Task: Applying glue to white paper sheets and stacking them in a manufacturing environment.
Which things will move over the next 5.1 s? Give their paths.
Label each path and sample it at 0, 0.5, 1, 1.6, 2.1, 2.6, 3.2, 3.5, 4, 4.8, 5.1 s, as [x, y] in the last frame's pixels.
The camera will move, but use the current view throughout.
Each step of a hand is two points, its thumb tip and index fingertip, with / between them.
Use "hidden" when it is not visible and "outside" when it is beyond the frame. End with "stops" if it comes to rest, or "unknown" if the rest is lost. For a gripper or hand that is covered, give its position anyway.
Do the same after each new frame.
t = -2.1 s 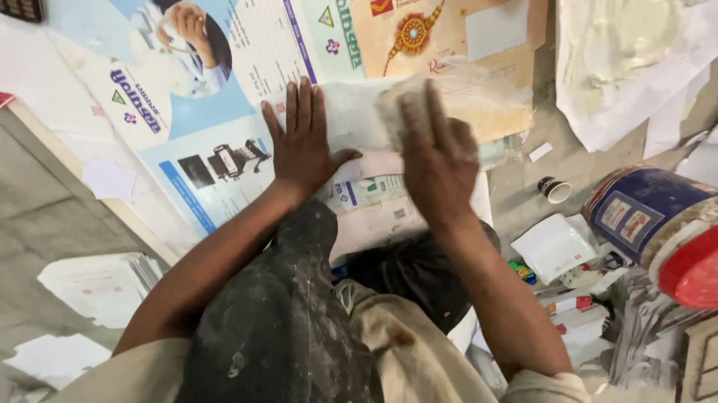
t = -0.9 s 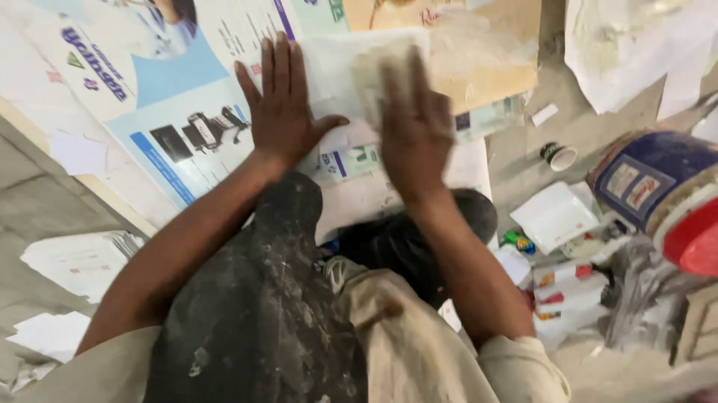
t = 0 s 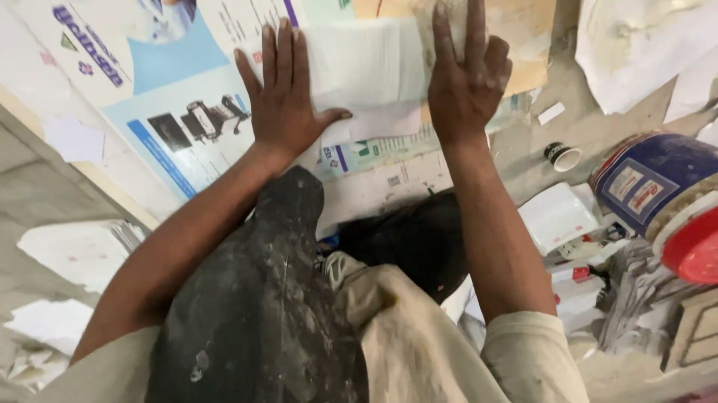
grey stone block: [449, 34] [504, 37] stops
stack of white envelope sheets: [365, 69] [372, 58] [363, 70] [372, 50] [355, 73] [335, 76] [370, 86] [223, 18] outside outside outside
left hand: [346, 117]/[293, 40] [347, 117]/[292, 38] [343, 115]/[289, 35] [340, 118]/[287, 46] [338, 119]/[287, 42] [331, 110]/[283, 28] [323, 68]/[318, 47] outside outside outside [74, 13]/outside
right hand: [458, 47]/[441, 4] [369, 104]/[361, 62] [437, 114]/[441, 65] [360, 89]/[350, 39] [429, 77]/[427, 30] [385, 67]/[364, 27] [385, 274]/[403, 251] [360, 199]/[367, 176] [344, 155]/[347, 125] [338, 159]/[344, 135] [338, 167]/[344, 143]

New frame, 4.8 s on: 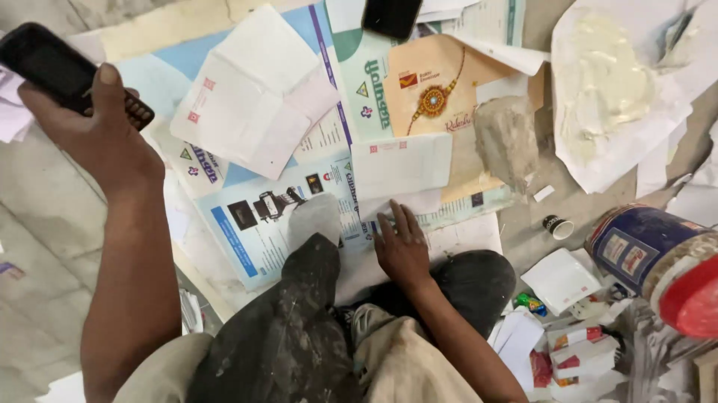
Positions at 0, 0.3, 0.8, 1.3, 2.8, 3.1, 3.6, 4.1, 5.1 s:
black keypad phone: [70, 74] [209, 117] [332, 184] [355, 189] [131, 137] stops
stack of white envelope sheets: [402, 174] [402, 174] [402, 174] [402, 174] [409, 212] [355, 211] [376, 196] [347, 198] [345, 197]
left hand: [112, 93]/[71, 74] [245, 153]/[200, 110] [344, 214]/[328, 162] [351, 205]/[350, 155] [388, 202]/[385, 193] [349, 212]/[343, 180] [348, 211]/[350, 190] [321, 158]/[345, 149] [324, 226]/[330, 194]
right hand: [375, 231]/[380, 211] [375, 237]/[380, 218] [374, 240]/[380, 220] [373, 240]/[381, 219] [400, 242]/[421, 219] [400, 236]/[405, 211] [410, 228]/[416, 210] [342, 238]/[343, 231] [394, 189]/[393, 192]

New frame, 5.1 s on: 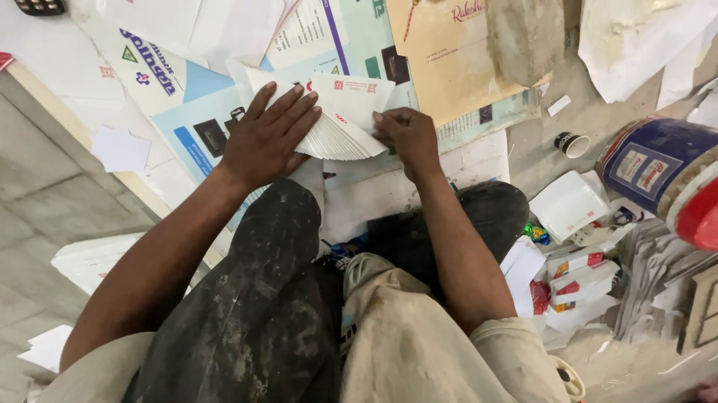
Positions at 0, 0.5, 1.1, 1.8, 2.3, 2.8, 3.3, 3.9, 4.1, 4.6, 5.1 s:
stack of white envelope sheets: [337, 115] [343, 113] [344, 115] [338, 109] [336, 106] [334, 113] [330, 111] [326, 107] [322, 102] stops
left hand: [314, 150]/[319, 108] [312, 156]/[320, 109] [311, 151]/[318, 105] [315, 151]/[321, 105] [308, 146]/[315, 101] [312, 143]/[317, 96] [305, 146]/[311, 100] [302, 142]/[306, 94] [297, 144]/[304, 96] [287, 143]/[297, 92] [288, 140]/[297, 90]
right hand: [394, 105]/[392, 112] [395, 102]/[386, 108] [387, 108]/[384, 102] [384, 102]/[388, 101] [380, 92]/[375, 92] [379, 87]/[376, 92] [378, 93]/[374, 92] [376, 91]/[373, 87] [366, 90]/[363, 87] stops

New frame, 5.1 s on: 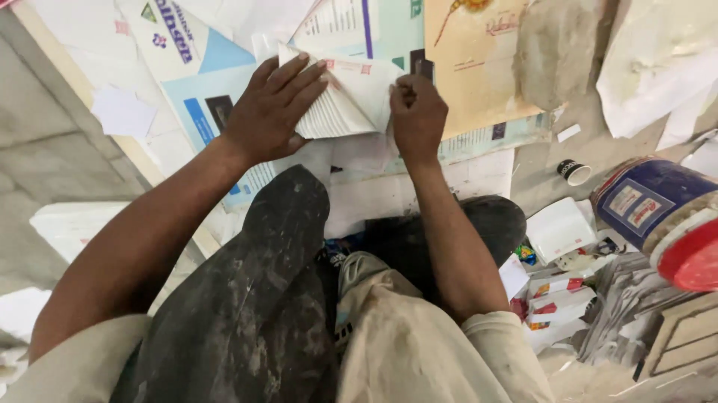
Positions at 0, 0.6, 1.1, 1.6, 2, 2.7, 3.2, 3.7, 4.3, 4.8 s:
stack of white envelope sheets: [346, 98] [345, 101] [340, 96] [341, 98] [342, 87] [335, 92] [340, 84] [333, 92] [332, 91] [336, 82]
left hand: [304, 131]/[324, 82] [305, 127]/[323, 84] [300, 129]/[317, 85] [298, 117]/[319, 71] [300, 123]/[314, 75] [297, 119]/[306, 70] [295, 124]/[303, 77] [298, 121]/[304, 71] [301, 120]/[303, 70] [299, 122]/[297, 71]
right hand: [392, 89]/[390, 89] [389, 92]/[386, 92] [384, 90]/[375, 87] [382, 82]/[379, 82] [377, 84]/[376, 86] [380, 116]/[375, 100] [373, 112]/[373, 99] [378, 119]/[376, 104] [372, 119]/[375, 102] [366, 110]/[368, 93]

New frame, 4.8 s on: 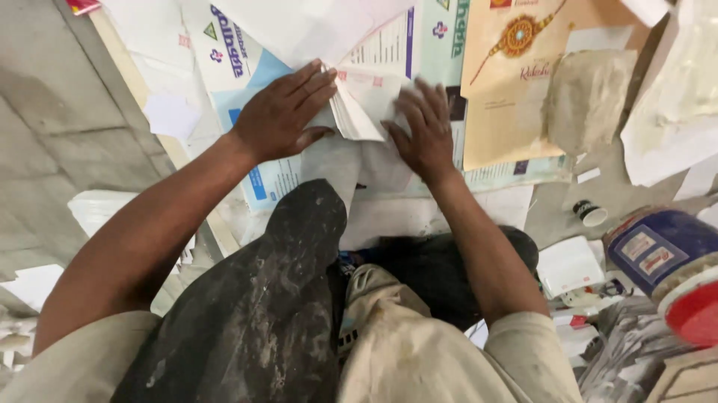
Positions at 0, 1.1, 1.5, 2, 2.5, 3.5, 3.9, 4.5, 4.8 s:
stack of white envelope sheets: [305, 25] [305, 25] [305, 25] [305, 25] outside [336, 185] [383, 203] [362, 161] [356, 148]
stack of white envelope sheets: [365, 106] [369, 115] [401, 134] [403, 158] [396, 144] [396, 144] [396, 144] hidden hidden
left hand: [324, 141]/[328, 93] [342, 115]/[355, 77] [384, 115]/[386, 83] [382, 134]/[390, 81] [269, 18]/outside [325, 153]/[316, 113] [346, 126]/[352, 82] [332, 117]/[364, 110] [311, 158]/[346, 132]
right hand: [389, 133]/[393, 117] [388, 130]/[389, 117] [372, 173]/[373, 155] [432, 142]/[441, 123] outside [401, 173]/[400, 144] [410, 162]/[415, 142] [425, 181]/[422, 169] [418, 159]/[413, 141]

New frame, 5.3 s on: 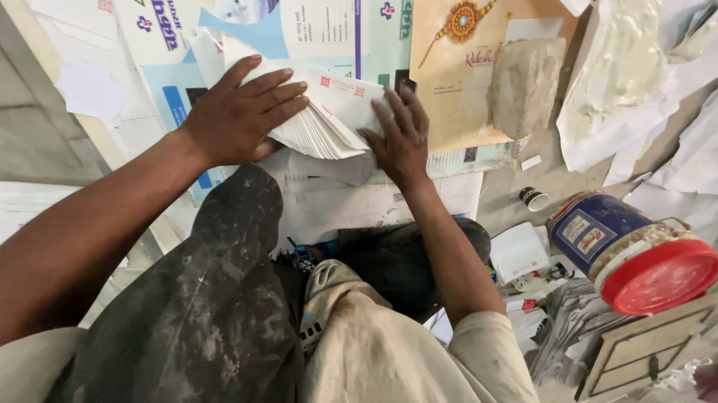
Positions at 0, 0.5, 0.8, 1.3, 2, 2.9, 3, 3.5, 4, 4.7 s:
stack of white envelope sheets: [322, 112] [326, 108] [326, 115] [331, 116] [334, 113] [335, 99] [332, 100] [330, 88] [339, 104] [322, 97]
left hand: [272, 135]/[305, 103] [276, 132]/[310, 98] [271, 145]/[306, 106] [287, 138]/[310, 105] [290, 121]/[308, 98] [288, 107]/[311, 85] [287, 99]/[311, 80] [286, 102]/[313, 82] [299, 134]/[321, 103] [301, 102]/[323, 85]
right hand: [371, 134]/[380, 114] [362, 122]/[371, 103] [373, 116]/[379, 110] [369, 132]/[373, 120] [384, 113]/[398, 106] [360, 139]/[366, 106] [360, 140]/[359, 110] [366, 118]/[371, 90] [375, 139]/[371, 129] [368, 94]/[368, 99]

